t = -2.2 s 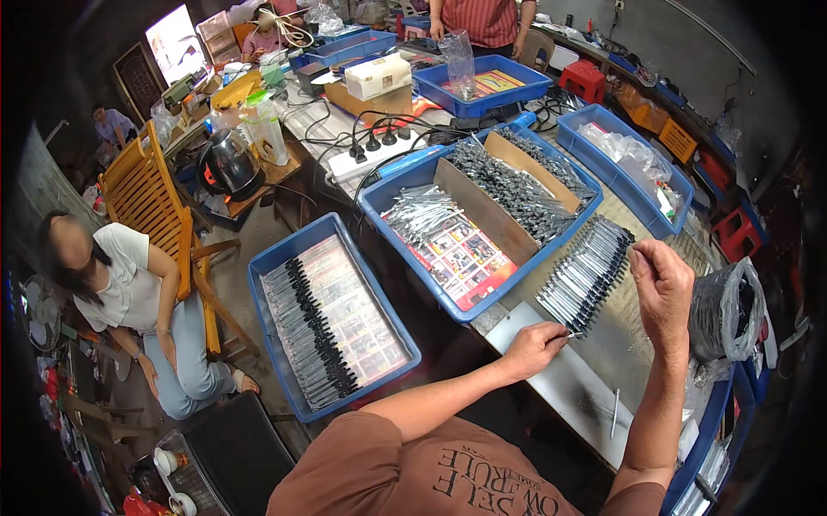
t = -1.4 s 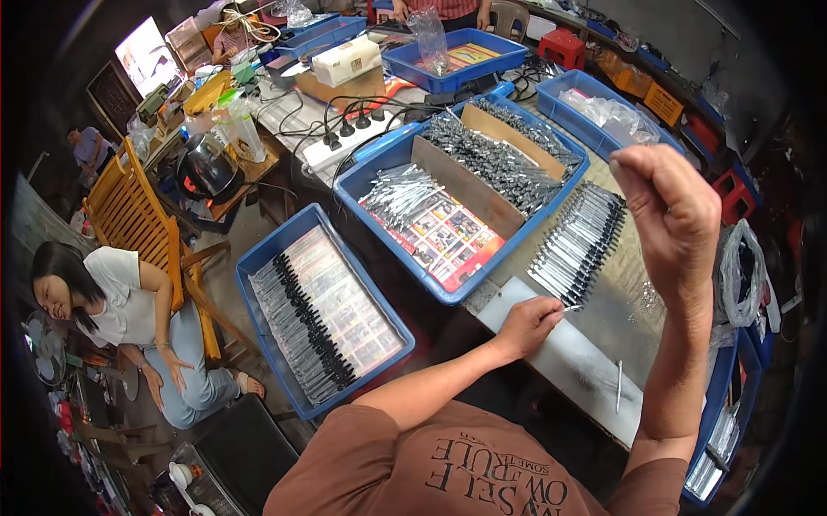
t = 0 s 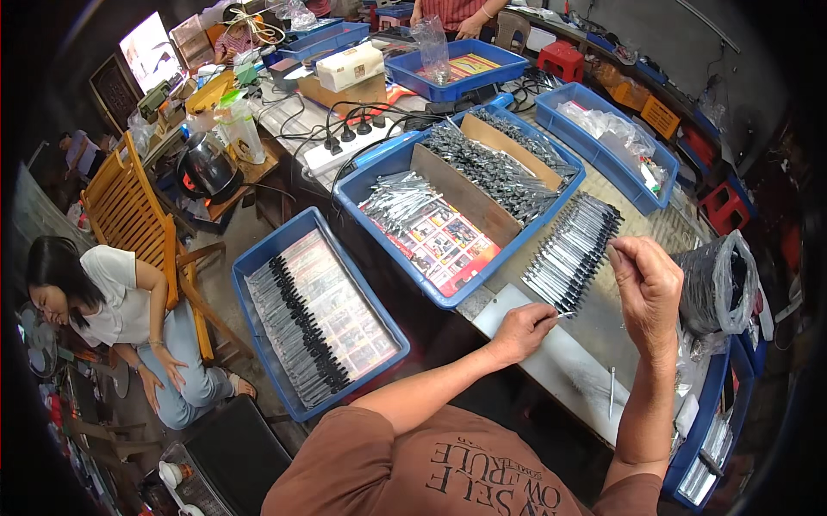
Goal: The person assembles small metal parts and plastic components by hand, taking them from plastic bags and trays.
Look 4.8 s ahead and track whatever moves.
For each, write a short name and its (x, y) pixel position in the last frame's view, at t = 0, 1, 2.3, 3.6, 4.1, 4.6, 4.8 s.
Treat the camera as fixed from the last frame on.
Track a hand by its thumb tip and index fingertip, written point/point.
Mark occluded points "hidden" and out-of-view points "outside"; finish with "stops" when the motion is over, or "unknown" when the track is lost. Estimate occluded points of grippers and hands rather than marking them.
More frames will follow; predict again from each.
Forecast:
slim silver-gray pen component: hidden (558, 313) (549, 311) (542, 309) (535, 314) (527, 316) (525, 316)
right hand: (614, 251)/(618, 245) (614, 284)/(617, 281) (629, 325)/(631, 322) (679, 305)/(681, 301) (705, 256)/(703, 254) (710, 246)/(707, 242) (719, 247)/(716, 243)

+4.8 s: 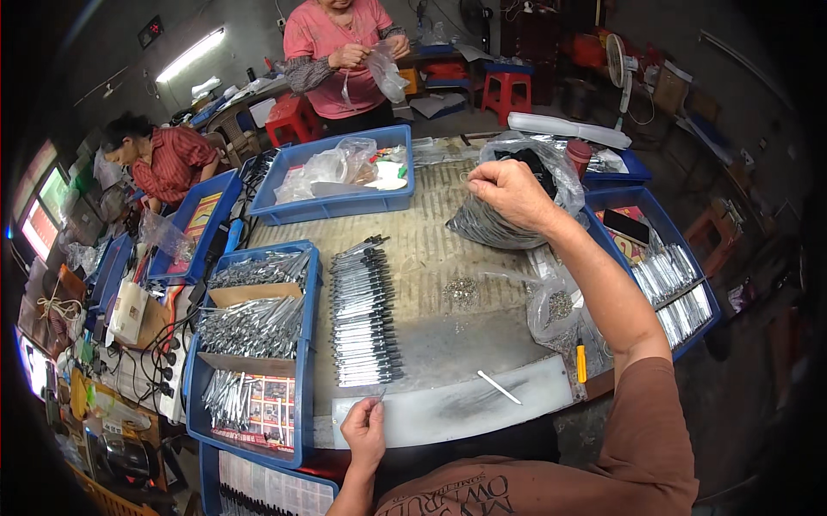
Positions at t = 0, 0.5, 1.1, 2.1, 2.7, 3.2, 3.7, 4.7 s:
right hand: (474, 186)/(472, 182) (481, 147)/(479, 147) (474, 120)/(476, 127) (472, 119)/(473, 126) (470, 125)/(470, 130) (468, 132)/(467, 138) unknown

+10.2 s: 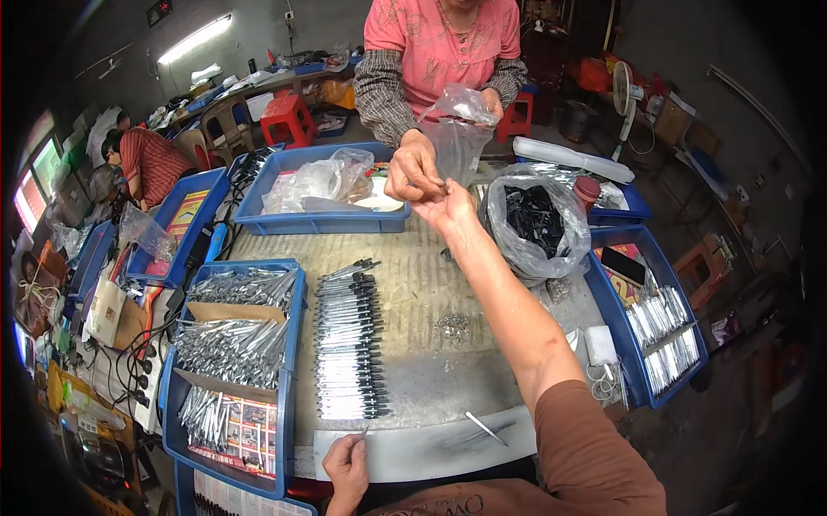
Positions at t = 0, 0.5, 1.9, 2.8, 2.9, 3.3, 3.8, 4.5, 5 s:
slim silver-gray pen component: (364, 432) (364, 431) (430, 427) (570, 358) (567, 364) (559, 409) (558, 419) (526, 395) (520, 392)
left hand: (362, 443)/(360, 442) (361, 442)/(359, 439) (435, 433)/(429, 427) (566, 363)/(569, 349) (562, 369)/(563, 356) (554, 413)/(561, 404) (549, 420)/(556, 414) (533, 403)/(531, 405) (528, 401)/(528, 402)
right hand: (446, 177)/(423, 178) (453, 187)/(418, 191) (504, 361)/(467, 368) (601, 397)/(571, 393) (600, 396)/(570, 390) (585, 391)/(555, 387) (569, 390)/(540, 386) (555, 397)/(534, 398) (532, 404)/(524, 400)

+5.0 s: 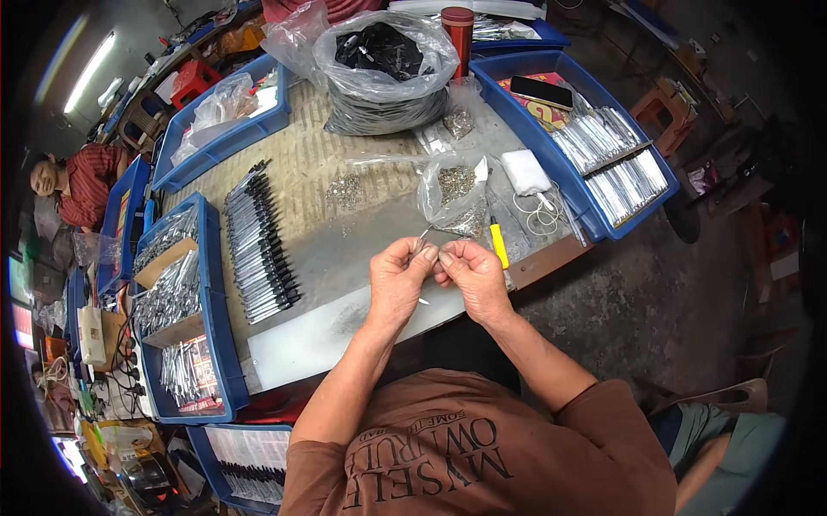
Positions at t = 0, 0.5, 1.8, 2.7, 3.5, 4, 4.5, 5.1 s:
slim silver-gray pen component: (421, 239) (410, 245) (416, 254) (414, 257) (415, 257) (392, 265) stops
left hand: (435, 248)/(437, 249) (428, 249)/(428, 253) (418, 264)/(425, 259) (412, 272)/(413, 263) (414, 267)/(420, 260) (395, 275)/(401, 269) (396, 282)/(403, 276) (399, 281)/(405, 276)
right hand: (445, 252)/(436, 250) (434, 255)/(431, 256) (426, 256)/(426, 253) (419, 254)/(421, 254) (424, 249)/(425, 252) (509, 166)/(508, 161) (499, 167)/(497, 169) (500, 166)/(497, 168)

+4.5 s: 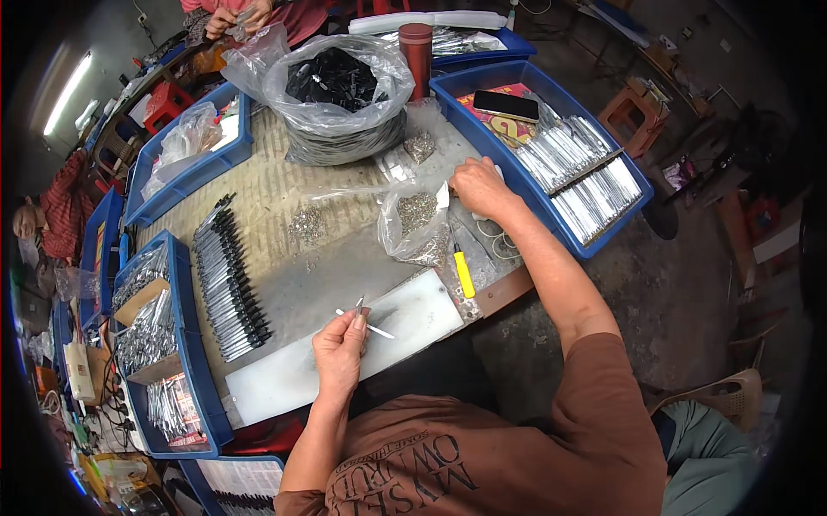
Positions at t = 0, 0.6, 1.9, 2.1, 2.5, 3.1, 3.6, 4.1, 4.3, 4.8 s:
left hand: (362, 317)/(369, 310) (364, 316)/(370, 309) (363, 317)/(367, 307) (362, 317)/(366, 307) (361, 318)/(360, 303) (352, 329)/(349, 311) (352, 332)/(350, 317) stops
right hand: (464, 188)/(462, 190) (464, 187)/(462, 189) (469, 178)/(470, 180) (467, 179)/(470, 179) (470, 174)/(471, 175) (429, 288)/(430, 285) (430, 290)/(431, 286) (432, 283)/(433, 286) (430, 281)/(432, 283) (415, 289)/(416, 287)

